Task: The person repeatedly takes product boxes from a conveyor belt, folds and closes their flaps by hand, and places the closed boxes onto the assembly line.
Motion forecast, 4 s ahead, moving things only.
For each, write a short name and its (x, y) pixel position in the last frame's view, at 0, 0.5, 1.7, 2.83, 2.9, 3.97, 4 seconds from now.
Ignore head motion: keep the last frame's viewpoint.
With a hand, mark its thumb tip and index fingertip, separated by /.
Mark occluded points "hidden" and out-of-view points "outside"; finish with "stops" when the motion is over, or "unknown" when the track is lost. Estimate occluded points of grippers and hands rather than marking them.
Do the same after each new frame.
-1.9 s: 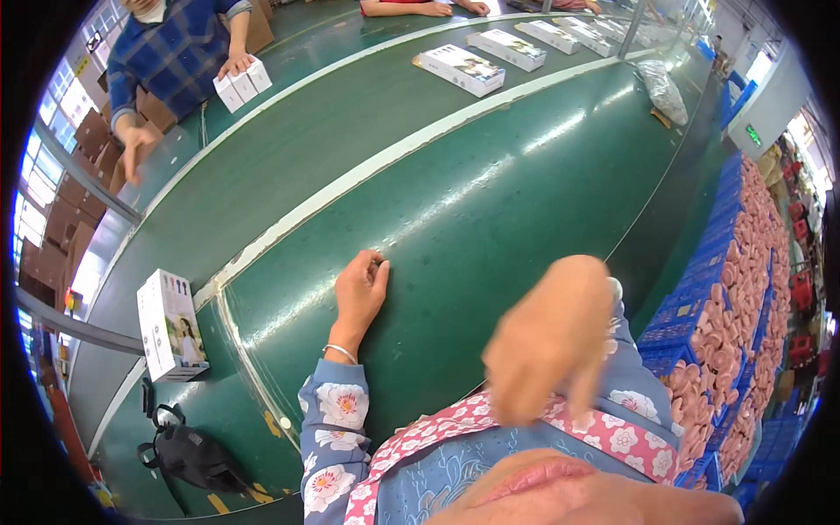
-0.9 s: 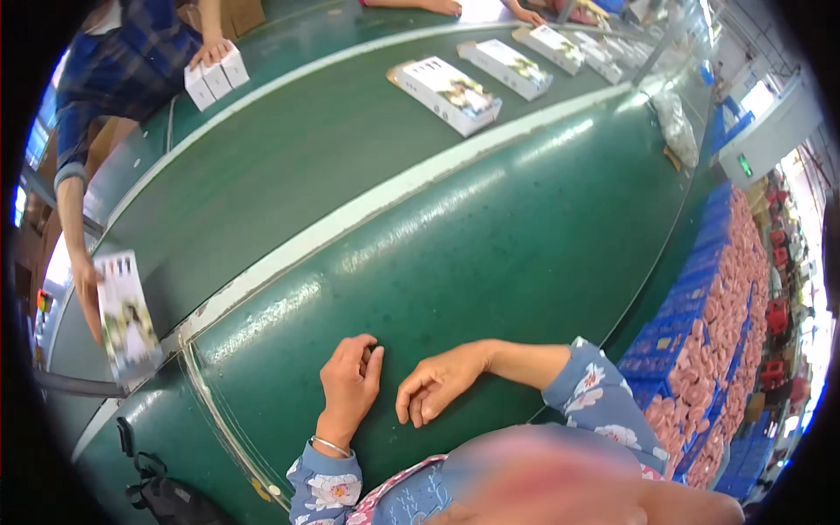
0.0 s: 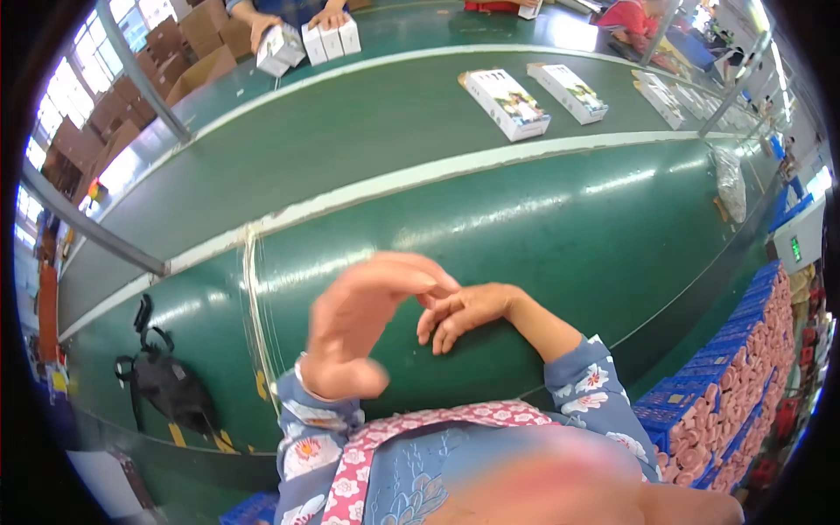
white printed product box: (505, 104) (505, 104) (505, 104) (484, 106) (501, 122) (534, 286) (530, 282)
right hand: (442, 332)/(421, 336) (460, 319)/(439, 323) (483, 322)/(457, 327) (483, 145)/(527, 80) (502, 189)/(556, 114) (573, 321)/(550, 259) (555, 306)/(538, 253)

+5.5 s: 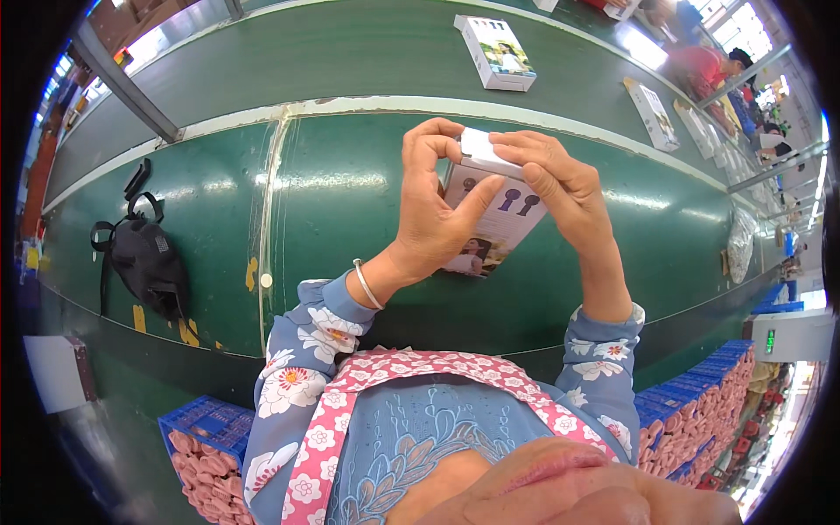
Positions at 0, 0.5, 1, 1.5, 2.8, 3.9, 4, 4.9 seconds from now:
white printed product box: (490, 206) (483, 199) (484, 217) (475, 196) (306, 36) outside stops
white printed product box: (496, 52) (496, 52) (496, 52) (496, 52) (506, 43) (551, 260) (548, 264) (520, 253)
left hand: (498, 189)/(463, 157) (496, 193)/(473, 155) (497, 193)/(480, 187) (456, 245)/(445, 197) (339, 12)/outside (497, 235)/(473, 191) (493, 239)/(459, 172) (457, 229)/(452, 139)
right hand: (523, 174)/(500, 152) (500, 199)/(492, 160) (504, 206)/(509, 202) (474, 250)/(481, 185) (497, 147)/(556, 101) (546, 224)/(535, 199) (542, 239)/(527, 210) (488, 220)/(471, 205)

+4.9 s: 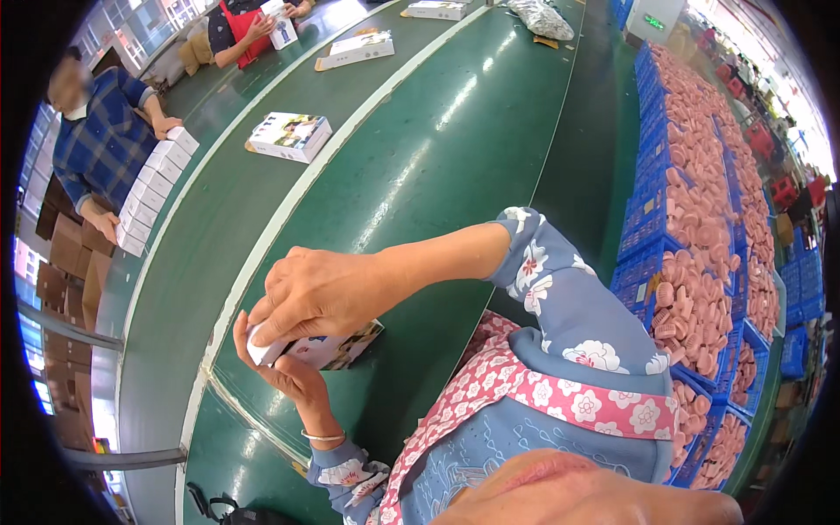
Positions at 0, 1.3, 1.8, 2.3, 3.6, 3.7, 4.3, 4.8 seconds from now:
white printed product box: (315, 341) (182, 311) (166, 270) (151, 275) hidden hidden hidden hidden
white printed product box: (289, 136) (289, 136) (289, 136) (271, 175) (415, 220) (413, 221) (409, 234) (401, 250)
left hand: (281, 372)/(237, 316) (201, 319)/(173, 331) (165, 268)/(148, 273) (224, 246)/(181, 238) (417, 252)/(355, 246) (406, 244)/(353, 239) (409, 245)/(297, 220) (413, 255)/(298, 227)
right hand: (286, 344)/(269, 351) (366, 285)/(344, 266) (325, 229)/(306, 183) (268, 197)/(272, 145) (404, 191)/(372, 182) (399, 186)/(357, 187) (382, 242)/(338, 251) (373, 235)/(331, 236)

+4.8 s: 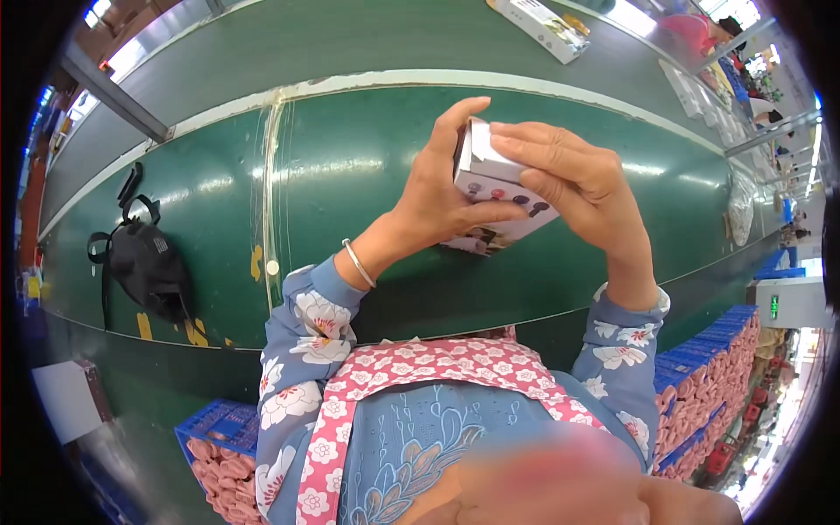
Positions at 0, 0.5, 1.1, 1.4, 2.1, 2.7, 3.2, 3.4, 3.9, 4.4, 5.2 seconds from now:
white printed product box: (499, 194) (489, 173) (323, 95) (211, 125) (216, 111) stops
white printed product box: (541, 26) (541, 26) (541, 26) (541, 26) (523, 6) (545, 218) (538, 231) (537, 225) (534, 231) (509, 208) (236, 113)
left hand: (517, 215)/(482, 104) (517, 196)/(476, 95) (304, 126)/(278, 105) (202, 152)/(179, 146) (380, 59)/outside (493, 194)/(472, 140) (508, 193)/(470, 109) (530, 189)/(504, 99) (519, 164)/(494, 99) (477, 186)/(475, 175) (248, 125)/(204, 104)
right hand: (524, 177)/(503, 142) (493, 177)/(506, 120) (547, 122)/(574, 97) (510, 63)/(548, 28) (512, 53)/(566, 33) (596, 179)/(561, 148) (531, 248)/(507, 185) (504, 179)/(502, 157) (511, 178)/(507, 174) (519, 190)/(539, 177) (496, 200)/(497, 168)

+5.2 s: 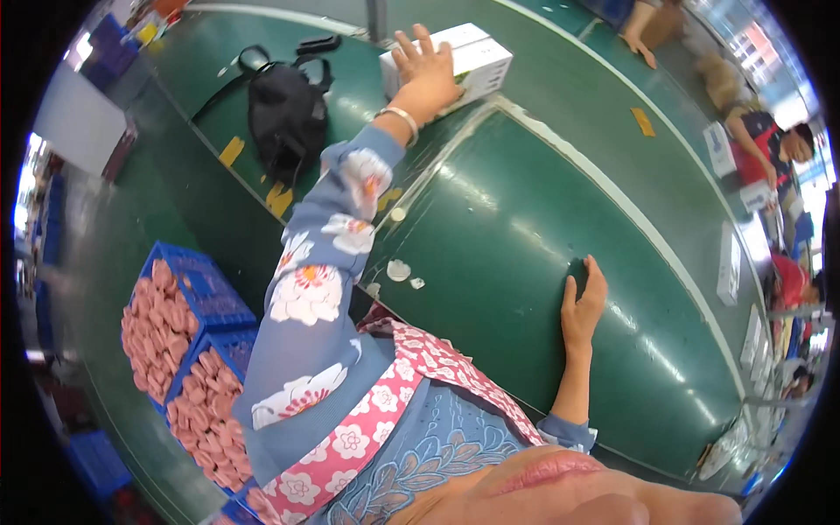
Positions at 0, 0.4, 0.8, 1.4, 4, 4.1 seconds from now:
white printed product box: (728, 262) (728, 262) (728, 262) (728, 262) (774, 317) (774, 315)
left hand: (456, 87)/(441, 46) (448, 76)/(439, 39) (539, 136)/(536, 114) (509, 193)/(502, 172) (636, 287)/(654, 213) (655, 286)/(670, 204)
right hand: (574, 280)/(591, 257) (579, 279)/(586, 262) (579, 275)/(586, 259) (582, 272)/(589, 256) (668, 303)/(723, 329) (659, 308)/(717, 335)

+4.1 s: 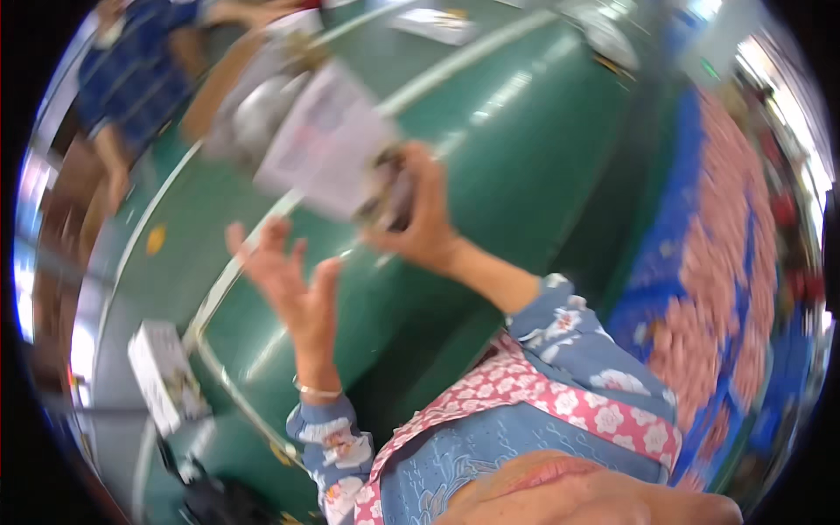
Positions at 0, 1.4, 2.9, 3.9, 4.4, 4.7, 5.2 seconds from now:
white printed product box: (322, 138) (346, 248) (401, 216) (376, 222) (241, 230) (166, 332) (172, 352)
left hand: (328, 260)/(250, 237) (336, 255)/(298, 231) (399, 216)/(298, 184) (354, 185)/(317, 166) (266, 269)/(217, 265) (183, 337)/(154, 346) (181, 367)/(138, 352)
right hand: (364, 237)/(400, 157) (361, 281)/(356, 258) (429, 240)/(372, 215) (395, 225)/(376, 192) (357, 194)/(347, 159) (392, 274)/(377, 249) (377, 161)/(382, 120)

